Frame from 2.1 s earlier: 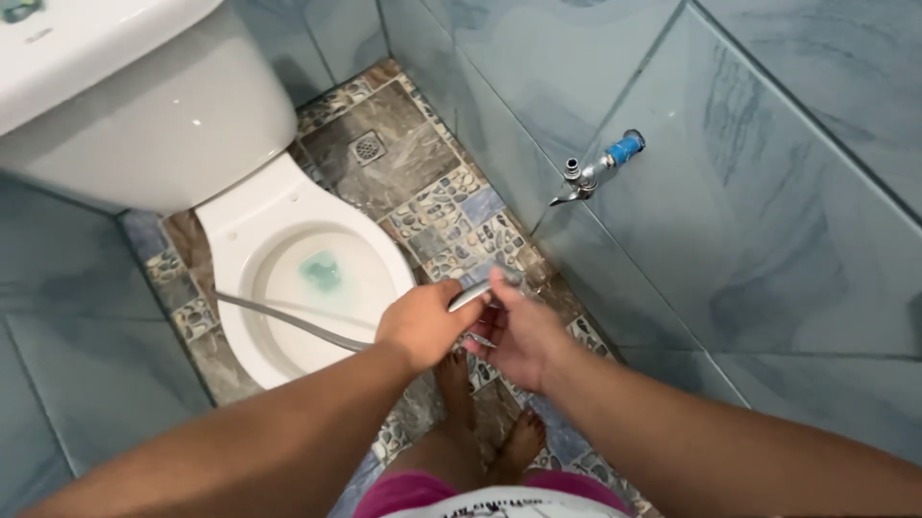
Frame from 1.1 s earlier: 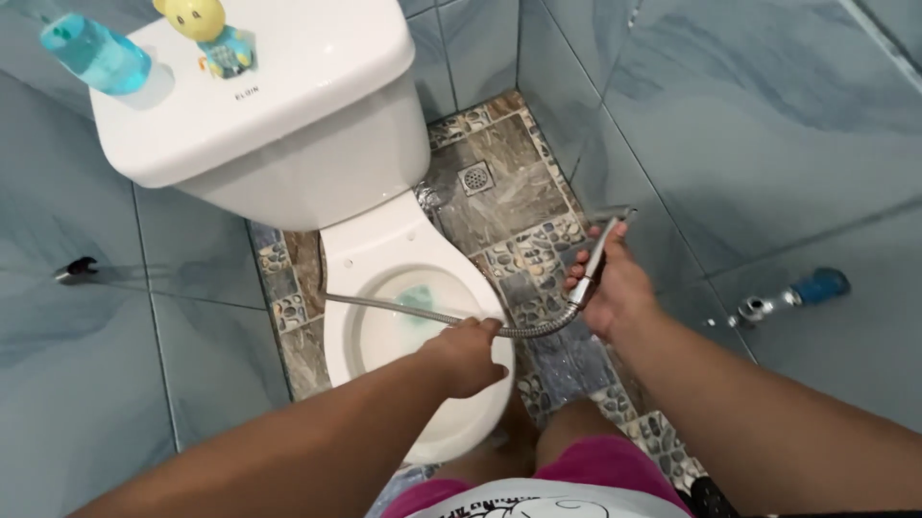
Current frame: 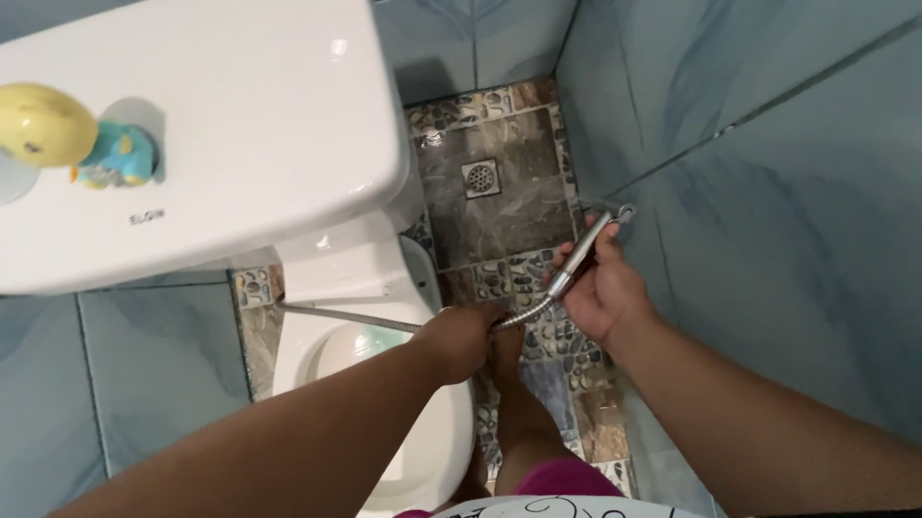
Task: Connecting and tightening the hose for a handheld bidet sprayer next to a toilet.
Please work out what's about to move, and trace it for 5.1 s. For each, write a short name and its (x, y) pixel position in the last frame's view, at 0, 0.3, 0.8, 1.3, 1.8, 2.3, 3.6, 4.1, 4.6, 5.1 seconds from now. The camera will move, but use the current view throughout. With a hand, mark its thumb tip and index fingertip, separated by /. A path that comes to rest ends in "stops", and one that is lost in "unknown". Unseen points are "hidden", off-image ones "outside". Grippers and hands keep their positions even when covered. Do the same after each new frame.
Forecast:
chrome bidet sprayer with hose: (578, 258) (557, 272) (536, 210) (536, 150) (612, 122) (622, 141) (717, 253) (698, 323) (653, 353) (676, 353)
left hand: (489, 340)/(506, 319) (486, 366)/(500, 355) (491, 319)/(498, 305) (499, 285)/(513, 250) (515, 232)/(533, 208) (525, 254)/(556, 227) (508, 368)/(497, 338) (544, 410)/(544, 362) (546, 442)/(541, 402) (521, 431)/(507, 407)
right hand: (615, 226)/(585, 223) (576, 233)/(554, 241) (551, 172)/(525, 170) (547, 97)/(524, 122) (645, 73)/(637, 74) (653, 96)/(634, 103) (764, 214)/(736, 206) (751, 295)/(727, 285) (687, 319)/(660, 302) (699, 324)/(691, 310)

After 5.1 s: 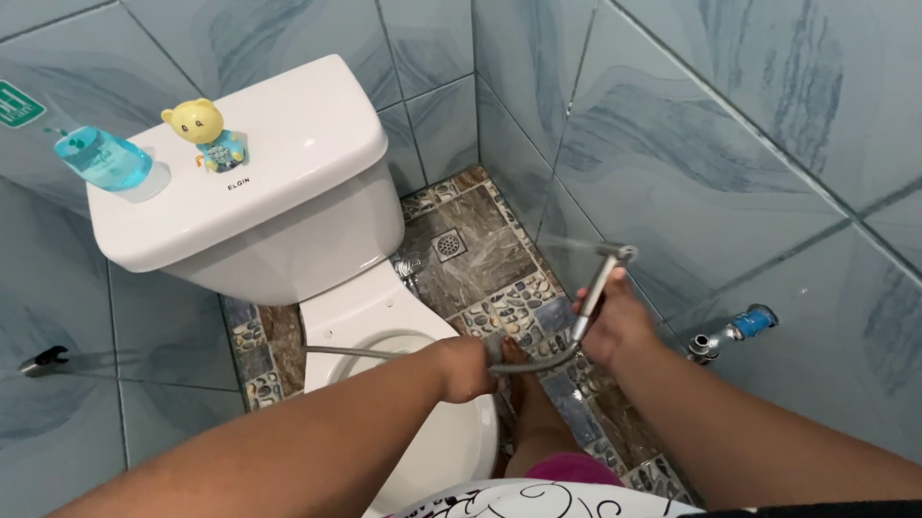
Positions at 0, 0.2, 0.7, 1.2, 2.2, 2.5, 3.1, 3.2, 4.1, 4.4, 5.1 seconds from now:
chrome bidet sprayer with hose: (596, 294) (603, 294) (602, 310) (546, 271) (412, 292) (394, 285) (398, 296) (402, 294) (394, 305) (391, 303) (465, 498)
yellow and blue bear figurine: (206, 134) (206, 134) (206, 134) (206, 134) (216, 130) (207, 165) (221, 171) (223, 164) (222, 112) (222, 112) hidden
left hand: (497, 388)/(485, 380) (497, 391)/(476, 385) (514, 387)/(512, 379) (363, 232)/(319, 206) (252, 146)/(227, 130) (252, 188)/(217, 142) (244, 196)/(222, 152) (245, 189)/(221, 142) (256, 147)/(200, 88) (246, 133)/(192, 114) outside
right hand: (609, 275)/(602, 269) (629, 269)/(617, 266) (627, 283)/(606, 293) (557, 249)/(542, 247) (396, 303)/(403, 283) (380, 301)/(390, 283) (385, 306)/(392, 293) (388, 304)/(394, 294) (390, 288)/(393, 289) (382, 262)/(390, 284) (422, 442)/(450, 480)

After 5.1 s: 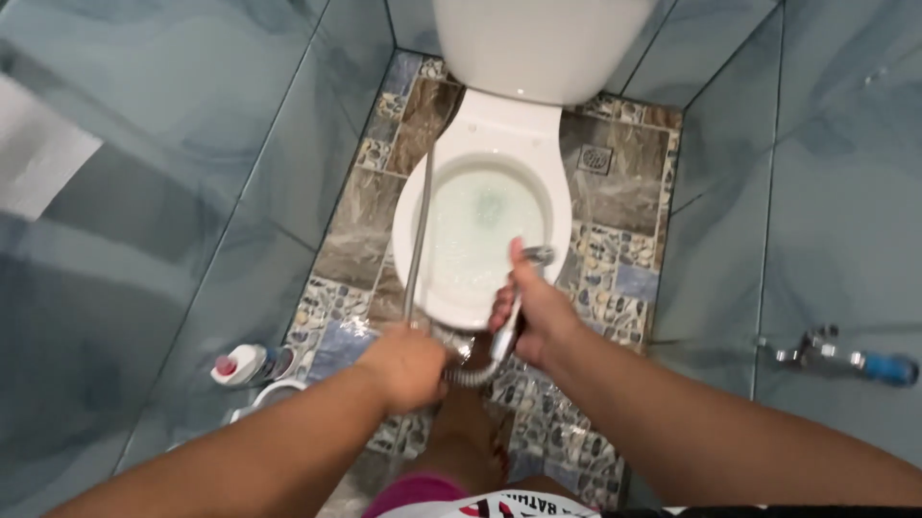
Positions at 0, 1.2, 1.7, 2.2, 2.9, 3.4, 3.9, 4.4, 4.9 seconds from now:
chrome bidet sprayer with hose: (514, 309) outside (357, 514) (403, 352) (376, 306) (363, 329) (447, 447) (497, 462) (632, 415)
left hand: (446, 399)/(442, 374) outside/(289, 488) (239, 511)/(278, 480) (308, 404)/(332, 383) (307, 391)/(335, 375) (290, 403)/(300, 391) (327, 499)/(357, 440) (400, 481)/(387, 442) (507, 353)/(513, 347)
right hand: (516, 239)/(516, 285) (425, 465)/(403, 490) (394, 470)/(382, 478) (381, 298)/(395, 319) (339, 254)/(352, 282) (340, 268)/(349, 303) (478, 393)/(466, 418) (549, 415)/(518, 432) (725, 395)/(661, 404)

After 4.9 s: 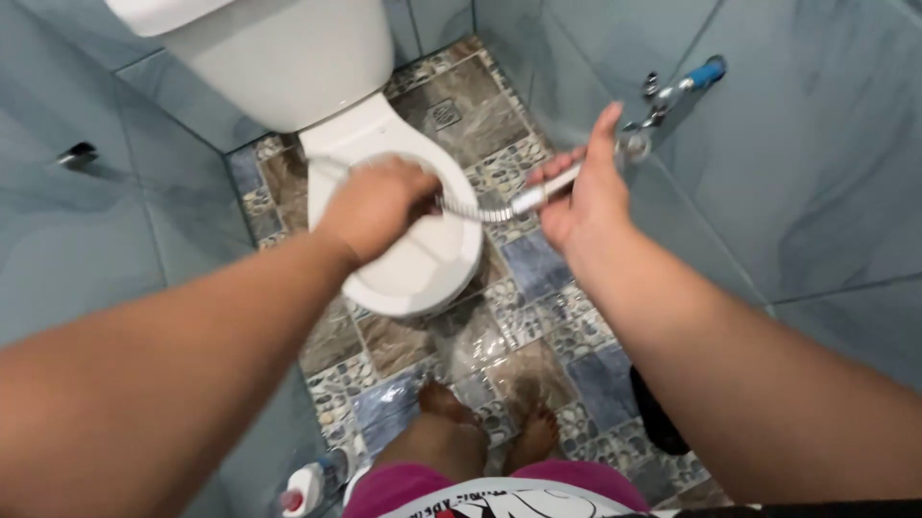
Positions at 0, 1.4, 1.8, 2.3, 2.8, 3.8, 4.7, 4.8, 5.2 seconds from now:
chrome bidet sprayer with hose: (562, 181) outside outside outside (478, 30) (485, 278) (397, 353) (395, 354) (359, 345)
left hand: (428, 205)/(432, 198) outside outside outside (430, 166)/(424, 168) (553, 438)/(548, 440) (574, 425)/(573, 432) (572, 428)/(569, 435) (549, 479)/(540, 487)
right hand: (620, 106)/(584, 160) outside outside outside (432, 38)/(462, 47) (524, 296)/(510, 274) (430, 357)/(420, 348) (424, 353)/(415, 341) (386, 351)/(378, 335)

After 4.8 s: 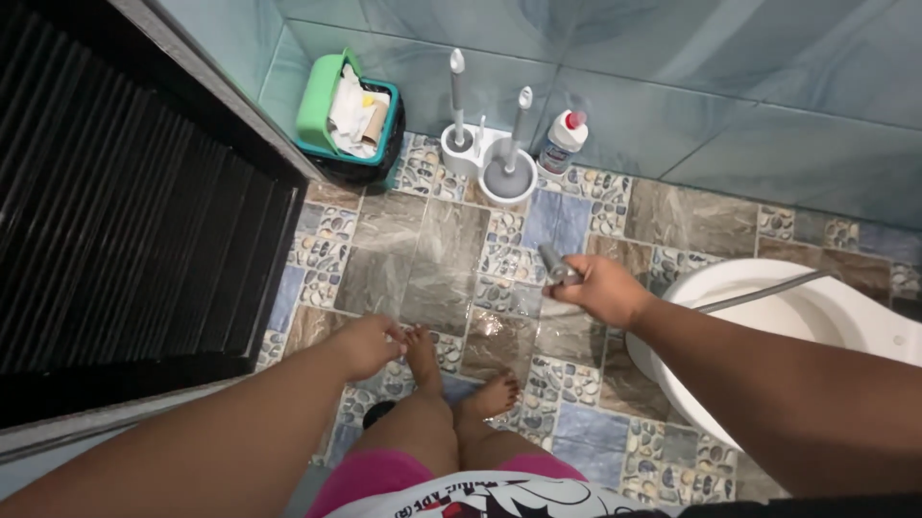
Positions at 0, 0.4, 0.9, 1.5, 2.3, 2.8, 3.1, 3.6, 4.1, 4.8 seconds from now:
chrome bidet sprayer with hose: (563, 270) (592, 247) (625, 219) (726, 205) (882, 232) (891, 232) (884, 222) (869, 238) (890, 231) (921, 243)
left hand: (402, 351)/(396, 342) (377, 298)/(375, 285) (531, 171)/(533, 165) (758, 156)/(756, 165) (745, 190)/(734, 197) (862, 199)/(838, 214) (892, 210)/(871, 222) (852, 235)/(849, 246) (881, 224)/(876, 236) outside/(876, 240)
right hand: (547, 294)/(560, 291) (572, 266)/(587, 266) (599, 217)/(616, 218) (737, 139)/(726, 162) (918, 193)/(878, 208) (898, 205)/(869, 229) (885, 214)/(871, 219) (886, 226)/(880, 234) (894, 222)/(886, 233) outside

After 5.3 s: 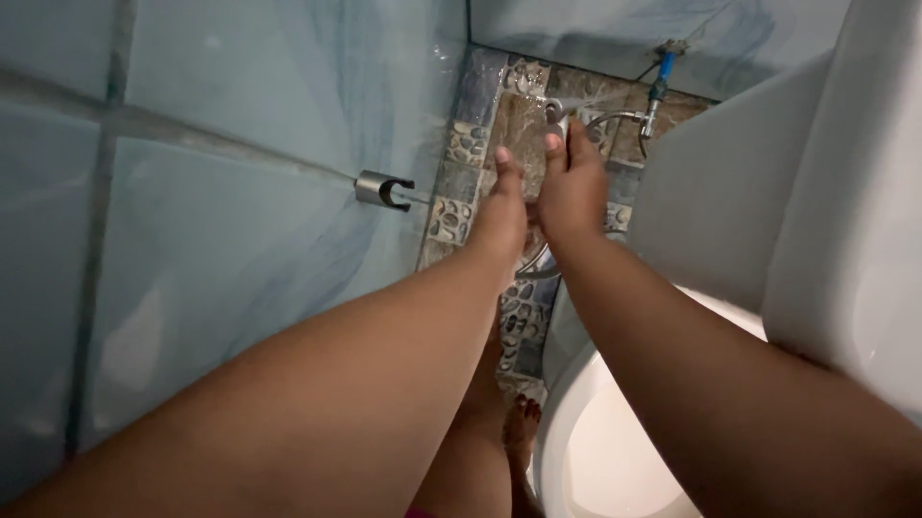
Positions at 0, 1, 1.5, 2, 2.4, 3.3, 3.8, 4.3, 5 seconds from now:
chrome bidet sprayer with hose: (559, 137) (546, 236) (541, 243) (550, 242) (525, 273) (514, 274) (540, 263) (540, 278) (539, 287)
left hand: (502, 154)/(539, 174) (483, 196)/(507, 227) (491, 206)/(507, 237) (487, 216)/(491, 226) (489, 220)/(493, 237) (513, 300)/(513, 293) (549, 254)/(548, 258) (529, 279)/(521, 274) (535, 289)/(525, 287)
right hand: (555, 137)/(575, 121) (543, 241)/(549, 223) (535, 250)/(539, 236) (542, 249)/(547, 235) (520, 281)/(522, 263) (514, 286)/(508, 263) (547, 251)/(538, 242) (572, 261)/(545, 271) (561, 283)/(550, 277)

